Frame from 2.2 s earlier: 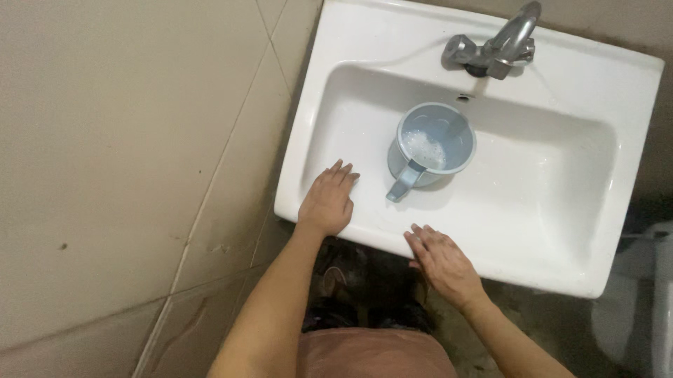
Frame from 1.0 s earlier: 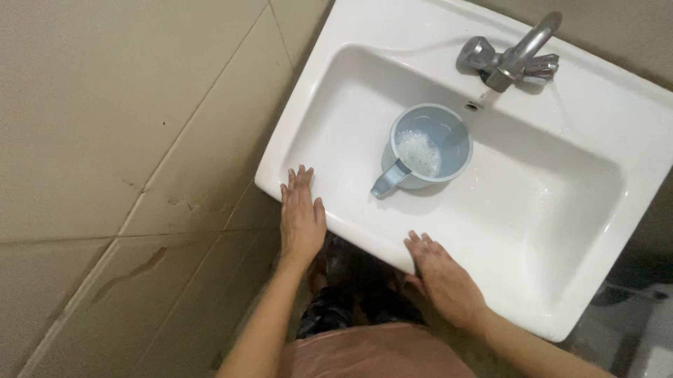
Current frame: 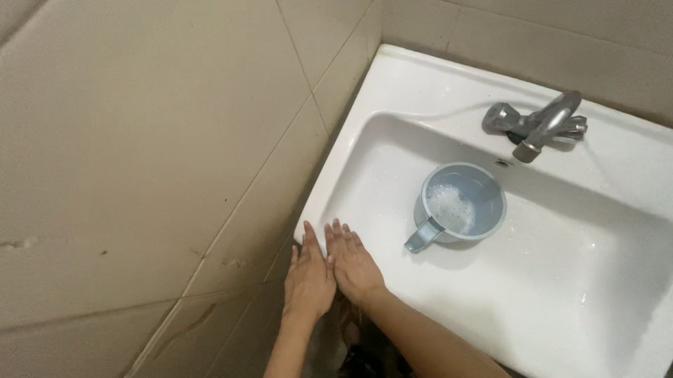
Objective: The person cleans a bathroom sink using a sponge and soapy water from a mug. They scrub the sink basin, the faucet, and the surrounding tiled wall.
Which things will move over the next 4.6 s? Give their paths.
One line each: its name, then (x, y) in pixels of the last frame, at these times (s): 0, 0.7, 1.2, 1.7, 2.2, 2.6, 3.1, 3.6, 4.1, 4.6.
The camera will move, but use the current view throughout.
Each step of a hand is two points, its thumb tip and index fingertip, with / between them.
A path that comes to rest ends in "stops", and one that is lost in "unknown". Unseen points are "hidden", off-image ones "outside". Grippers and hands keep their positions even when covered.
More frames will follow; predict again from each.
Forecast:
dark green scouring sponge: hidden (443, 319) hidden hidden hidden (358, 257) (463, 202) (433, 196) (455, 207) (480, 193)
light blue plastic mug: (462, 203) (462, 203) (462, 203) (462, 203) (462, 203) (462, 203) (462, 203) (462, 203) (468, 200) (484, 205)
left hand: (328, 255)/(302, 224) (320, 272)/(309, 230) (320, 267)/(306, 228) (322, 265)/(305, 225) (326, 267)/(314, 226) (330, 274)/(312, 229) (333, 283)/(312, 229) (340, 286)/(313, 227) (339, 283)/(312, 225) (327, 276)/(310, 223)
right hand: (329, 256)/(329, 225) (429, 330)/(432, 291) (442, 332)/(446, 292) (349, 275)/(355, 239) (330, 253)/(324, 222) (363, 267)/(358, 243) (464, 201)/(451, 194) (433, 205)/(433, 201) (455, 216)/(455, 215) (490, 173)/(480, 177)

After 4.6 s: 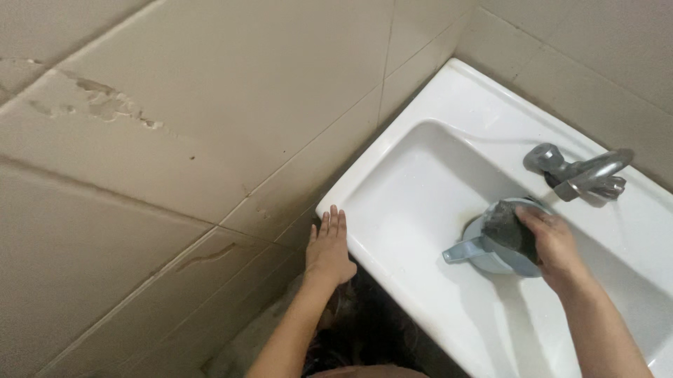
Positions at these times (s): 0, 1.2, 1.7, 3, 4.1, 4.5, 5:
dark green scouring sponge: (507, 228) (371, 243) hidden hidden (380, 150) (395, 134) (344, 185)
left hand: (342, 264)/(339, 210) (324, 256)/(339, 209) (327, 261)/(339, 214) (325, 258)/(336, 211) (325, 256)/(311, 221) (324, 251)/(307, 220) (322, 237)/(317, 205)
right hand: (522, 212)/(510, 213) (367, 259)/(371, 229) (348, 236)/(350, 207) (368, 277)/(371, 244) (380, 174)/(370, 142) (378, 146)/(403, 116) (323, 201)/(339, 172)

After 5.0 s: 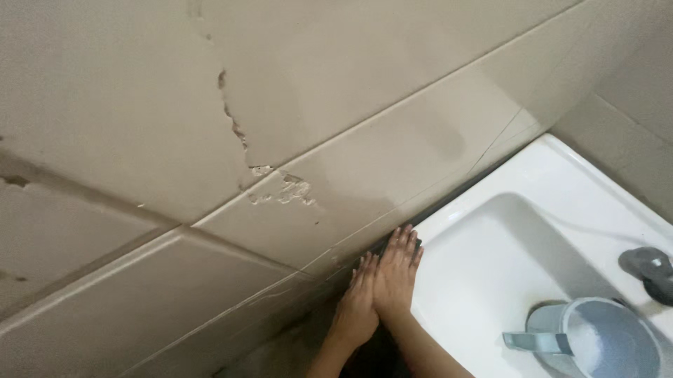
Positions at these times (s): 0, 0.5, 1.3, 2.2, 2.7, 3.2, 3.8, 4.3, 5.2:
dark green scouring sponge: (405, 243) (441, 214) (521, 166) (508, 180) (539, 162) (578, 189) (542, 178) (547, 208) (597, 198)
left hand: (369, 292)/(372, 256) (385, 279)/(385, 241) (433, 246)/(459, 217) (454, 240)/(472, 206) (450, 236)/(481, 204) stops
right hand: (377, 254)/(402, 228) (416, 225)/(445, 200) (489, 175)/(526, 151) (470, 189)/(519, 169) (504, 168)/(540, 147) (544, 198)/(581, 179) (526, 193)/(542, 160) (533, 227)/(547, 197) (557, 203)/(603, 187)

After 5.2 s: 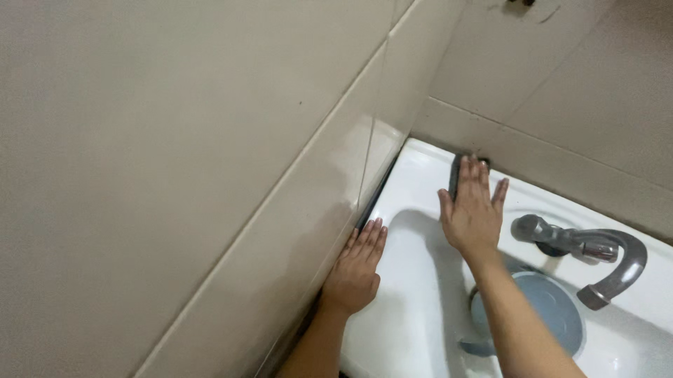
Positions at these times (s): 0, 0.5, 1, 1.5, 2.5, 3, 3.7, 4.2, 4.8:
dark green scouring sponge: (469, 173) (463, 188) (438, 209) (478, 182) (488, 200) (392, 222) (521, 322) (496, 319) (646, 365)
light blue plastic mug: (534, 317) (534, 317) (534, 317) (534, 317) (534, 317) (534, 317) (534, 317) (538, 332) (537, 335)
left hand: (371, 272)/(383, 227) (369, 273)/(383, 231) (369, 276)/(382, 232) (366, 271)/(381, 234) (370, 273)/(383, 237) stops
right hand: (442, 192)/(468, 160) (428, 199)/(464, 179) (413, 236)/(435, 198) (436, 188)/(483, 168) (452, 207)/(490, 187) (398, 250)/(386, 222) (525, 328)/(536, 324) (490, 325)/(488, 311) (672, 362)/(643, 354)

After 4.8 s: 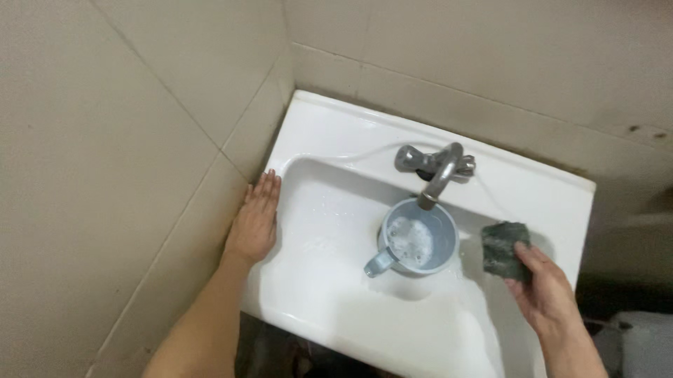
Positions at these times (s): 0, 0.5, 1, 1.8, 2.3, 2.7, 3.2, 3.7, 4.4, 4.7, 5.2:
dark green scouring sponge: (506, 250) (554, 199) (548, 171) (598, 191) (548, 196) (476, 177) (533, 195) (498, 160) (451, 141) (401, 129) (423, 136)
left hand: (270, 216)/(275, 178) (312, 195)/(286, 164) (384, 148)/(316, 119) (384, 149)/(318, 113) (383, 150)/(317, 115) (386, 150)/(320, 114) (386, 152)/(321, 113) stops
right hand: (521, 243)/(507, 242) (530, 216)/(540, 193) (516, 217)/(525, 168) (563, 220)/(577, 182) (502, 214)/(534, 183) (441, 206)/(456, 177) (517, 222)/(517, 186) (482, 206)/(481, 152) (504, 210)/(448, 149) (430, 142)/(386, 134) (467, 154)/(419, 148)

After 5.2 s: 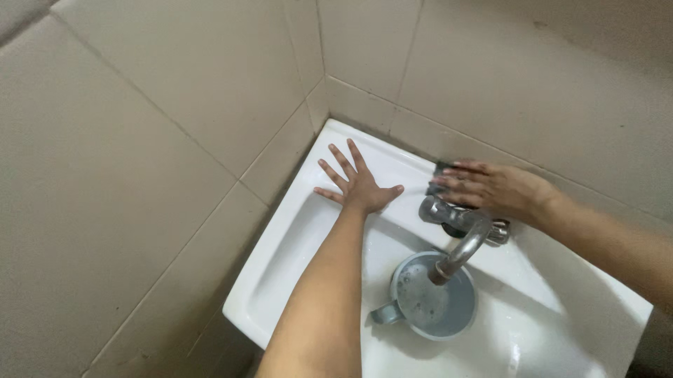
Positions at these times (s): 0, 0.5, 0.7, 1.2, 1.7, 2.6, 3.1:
dark green scouring sponge: (446, 182) (525, 226) (470, 193) (397, 159) (410, 171) (532, 234) (455, 186)
right hand: (493, 208)/(440, 194) (580, 266)/(515, 225) (538, 228)/(470, 209) (429, 181)/(383, 166) (434, 182)/(400, 163) (556, 315)/(539, 227) (526, 248)/(452, 185)

